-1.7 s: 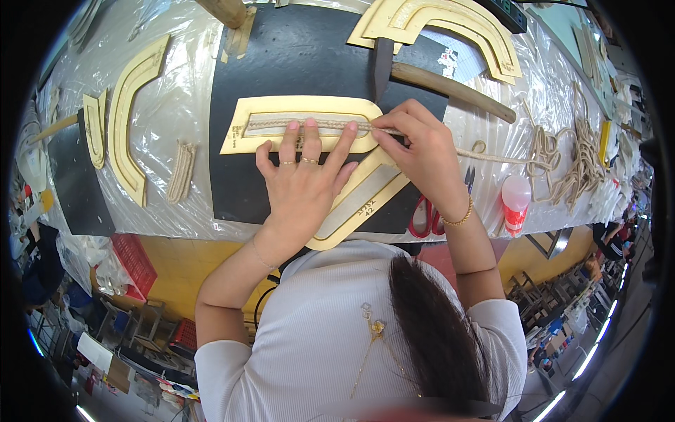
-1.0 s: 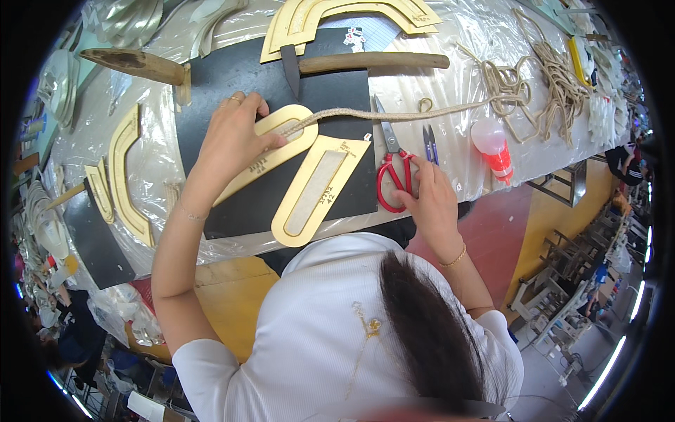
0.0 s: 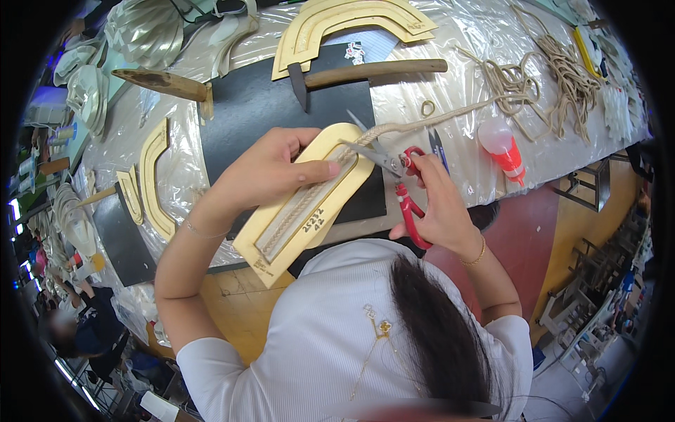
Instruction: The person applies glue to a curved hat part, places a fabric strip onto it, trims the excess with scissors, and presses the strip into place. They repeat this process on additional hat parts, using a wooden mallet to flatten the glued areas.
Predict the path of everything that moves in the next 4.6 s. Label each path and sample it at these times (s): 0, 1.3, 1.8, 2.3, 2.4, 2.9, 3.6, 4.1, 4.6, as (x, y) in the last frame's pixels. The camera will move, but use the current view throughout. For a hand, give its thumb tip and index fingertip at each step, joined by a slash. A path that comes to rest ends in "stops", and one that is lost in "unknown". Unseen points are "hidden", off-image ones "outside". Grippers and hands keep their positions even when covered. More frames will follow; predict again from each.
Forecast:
yellow slotted oblong template: (304, 204) (302, 203) (284, 172) (288, 155) (280, 152) (248, 147) (261, 171) (253, 177) (259, 175)
red-handled scissors: (398, 175) (375, 174) (431, 186) (425, 202) stops
long beige braided cord: (454, 114) (456, 115) (450, 120) (455, 116) (452, 115) (420, 115) (372, 104) stops
oblong corded fabric piece: (301, 204) (297, 205) (281, 173) (294, 143) (284, 137) (256, 145) (241, 169) (241, 172) (247, 171)
left hand: (341, 169)/(344, 159) (334, 163)/(333, 158) (312, 142)/(307, 144) (301, 140)/(285, 121) (290, 138)/(273, 115) (286, 181)/(281, 168) (258, 199)/(246, 186) (263, 194)/(240, 175) (270, 192)/(243, 166)
right hand: (383, 239)/(408, 159) (364, 209)/(395, 178) (435, 202)/(446, 179) (347, 113)/(348, 98) (334, 115)/(333, 101) (308, 177)/(300, 158) (253, 158)/(250, 150) (256, 161)/(257, 156) (262, 159)/(254, 156)

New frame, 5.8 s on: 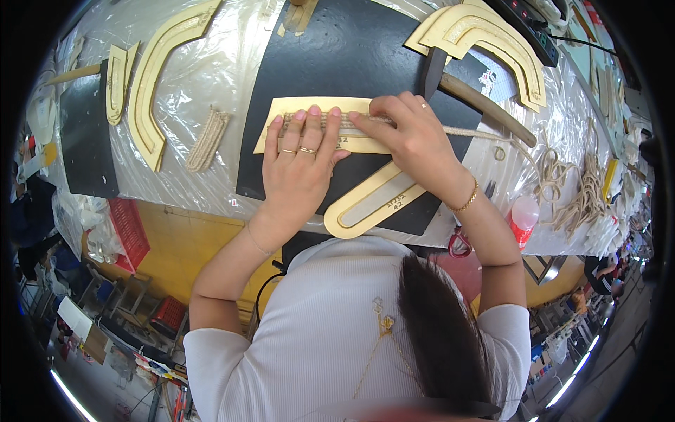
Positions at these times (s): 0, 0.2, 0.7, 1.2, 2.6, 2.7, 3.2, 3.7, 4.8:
yellow slotted oblong template: (344, 138) (348, 138) (345, 124) (320, 125) (323, 162) (323, 163) (322, 163) (335, 164) (317, 129)
yellow slotted oblong template: (374, 199) (374, 199) (374, 199) (374, 199) (374, 199) (374, 199) (374, 199) (417, 185) (440, 161)
long beige braided cord: (490, 136) (495, 140) (514, 144) (512, 161) (479, 140) (480, 141) (481, 148) (471, 137) (468, 113)
oblong corded fabric piece: (340, 126) (347, 126) (346, 124) (323, 126) (318, 159) (319, 159) (317, 160) (331, 159) (316, 112)
left hand: (344, 153)/(336, 113) (353, 159)/(340, 113) (363, 156)/(370, 116) (337, 151)/(339, 114) (297, 162)/(316, 130) (297, 162)/(317, 131) (297, 162)/(318, 131) (314, 167)/(323, 132) (302, 138)/(296, 104)
right hand: (380, 135)/(358, 116) (383, 137)/(361, 116) (411, 134)/(392, 118) (388, 137)/(365, 114) (330, 103)/(327, 94) (324, 102)/(319, 93) (338, 106)/(340, 98) (331, 107)/(333, 102) (327, 121)/(307, 95)

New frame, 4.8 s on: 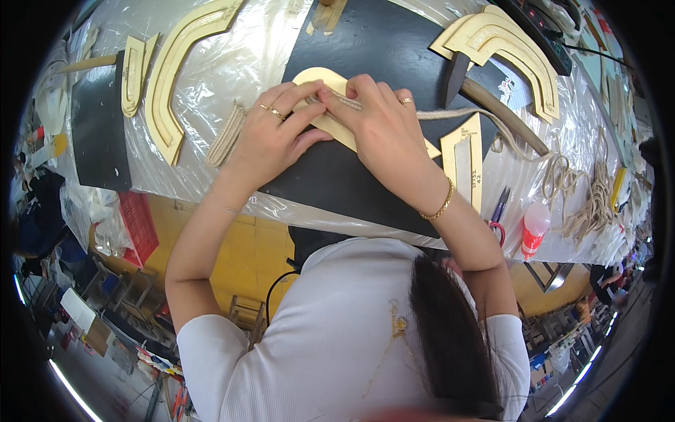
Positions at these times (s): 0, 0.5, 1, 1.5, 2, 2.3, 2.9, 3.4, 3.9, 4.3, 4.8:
yellow slotted oblong template: (343, 129) (353, 133) (362, 136) (352, 121) (351, 117) (352, 112) (358, 113) (356, 116) (353, 120) (344, 126) (344, 117)
yellow slotted oblong template: (462, 166) (469, 206) stops
wooden-handled hammer: (495, 108) (495, 108) (495, 108) (495, 108) (495, 108) (503, 106) (469, 151) (438, 146) (421, 125) (365, 139) (354, 99)
long beige braided cord: (494, 120) (495, 120) (510, 144) (512, 157) (552, 184) stops
oblong corded fabric piece: (343, 112) (350, 117) (360, 124) (347, 121) (348, 117) (348, 115) (352, 116) (345, 116) (349, 118) (329, 119) (341, 114)
left hand: (325, 137)/(321, 104) (325, 134)/(340, 91) (349, 149)/(362, 107) (366, 153)/(370, 110) (363, 150)/(380, 119) (383, 174)/(387, 134) (369, 163)/(368, 140) (317, 142)/(282, 100) (318, 141)/(288, 101) stops
right hand: (352, 121)/(333, 95) (391, 133)/(361, 111) (403, 132)/(373, 116) (421, 142)/(393, 127) (460, 113)/(454, 86) (468, 94)/(475, 76) (445, 152)/(436, 123) (422, 149)/(408, 118) (386, 143)/(364, 114) (352, 143)/(318, 114) (349, 116)/(323, 92)

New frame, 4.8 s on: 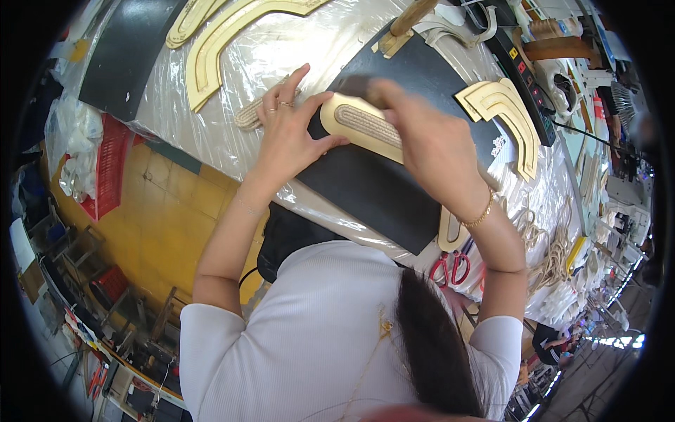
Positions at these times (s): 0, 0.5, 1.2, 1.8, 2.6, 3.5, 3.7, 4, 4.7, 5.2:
yellow slotted oblong template: (369, 128) (376, 132) (389, 134) (390, 134) (379, 136) (384, 135) (387, 134) (379, 134) (383, 136) (390, 142)
wooden-handled hammer: (399, 111) (422, 145) (463, 159) (450, 179) (416, 152) (480, 124) (477, 119) stops
long beige braided cord: (521, 227) (521, 227) (521, 227) (521, 227) (521, 227) (521, 227) (521, 227) (521, 227) (521, 227) (505, 226)
oblong corded fabric piece: (368, 124) (368, 126) (380, 133) (379, 132) (358, 123) (377, 134) (374, 133) (369, 132) (358, 148) (368, 155)
left hand: (342, 141)/(329, 98) (337, 142)/(326, 99) (350, 140)/(346, 96) (347, 141)/(340, 97) (346, 142)/(340, 85) (351, 137)/(346, 98) (352, 143)/(349, 103) (350, 141)/(341, 104) (324, 145)/(321, 123) (372, 164)/(371, 144)
right hand: (390, 122)/(380, 95) (403, 136)/(396, 106) (444, 166)/(447, 139) (435, 172)/(438, 142) (389, 143)/(379, 112) (427, 118)/(444, 97) (385, 167)/(408, 126) (384, 163)/(408, 123) (407, 171)/(452, 136) (437, 273)/(458, 262)

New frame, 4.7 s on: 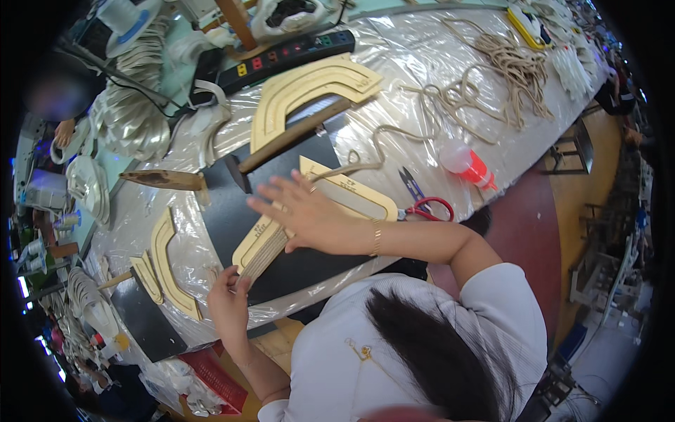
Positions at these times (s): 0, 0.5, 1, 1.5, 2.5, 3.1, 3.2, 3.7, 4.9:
red-handled scissors: (416, 210) (416, 220) (442, 216) (362, 253) (342, 258) (440, 196) (448, 195) (438, 199) (438, 199)
long beige braided cord: (432, 119) (418, 136) (417, 136) (399, 127) stops
glue bottle with red label: (468, 166) (468, 166) (468, 166) (468, 166) (468, 166) (468, 166) (468, 166) (468, 166) (390, 180)
oblong corded fabric piece: (266, 253) (273, 248) (298, 274) (298, 284) (288, 295) (200, 304) (205, 301) (232, 274) (299, 264)
left hand: (246, 278)/(235, 270) (286, 247)/(270, 241) (303, 235)/(305, 234) (310, 234)/(315, 236) (307, 246)/(312, 248) (194, 272)/(196, 269) (197, 268)/(199, 265) (224, 246)/(225, 234) (335, 268)/(313, 230)
right hand: (291, 234)/(262, 198) (434, 229)/(435, 203) (466, 229)/(467, 206) (370, 284)/(361, 257) (350, 293)/(366, 261) (450, 206)/(456, 188) (458, 207)/(464, 189) (463, 175)/(476, 143) (511, 226)/(387, 115)

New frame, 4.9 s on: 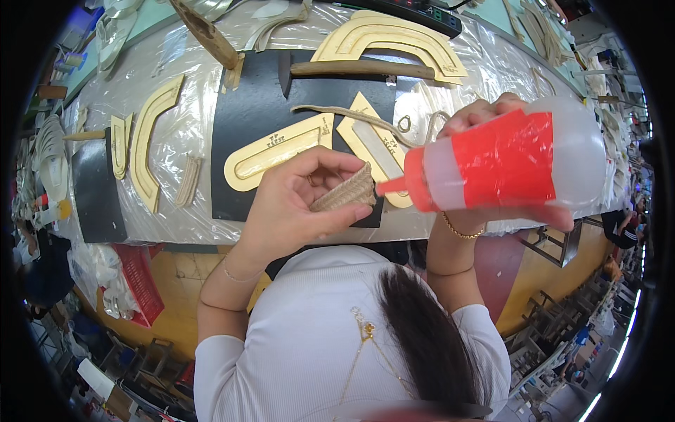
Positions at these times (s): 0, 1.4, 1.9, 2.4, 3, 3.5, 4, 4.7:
long beige braided cord: (425, 132) (425, 132) (425, 132) (425, 132) (445, 119) (460, 170) (445, 166) (448, 165)
glue bottle with red label: (501, 160) (504, 181) (485, 145) (497, 128) (540, 137) (579, 135) (581, 143) (600, 161)
oblong corded fabric piece: (344, 193) (351, 193) (358, 214) (178, 171) (186, 189) stops
left hand: (362, 218)/(358, 166) (363, 214)/(359, 164) (370, 240)/(377, 187) (195, 161)/(177, 151) (316, 100)/(314, 92) (428, 159)/(427, 142) (419, 175)/(422, 157) (426, 169)/(429, 153)
right hand: (545, 261)/(524, 109) (538, 284)/(525, 125) (537, 210)/(507, 92) (546, 165)/(520, 98) (565, 181)/(546, 99) (606, 218)/(576, 74) (623, 212)/(577, 80) (607, 262)/(595, 94)

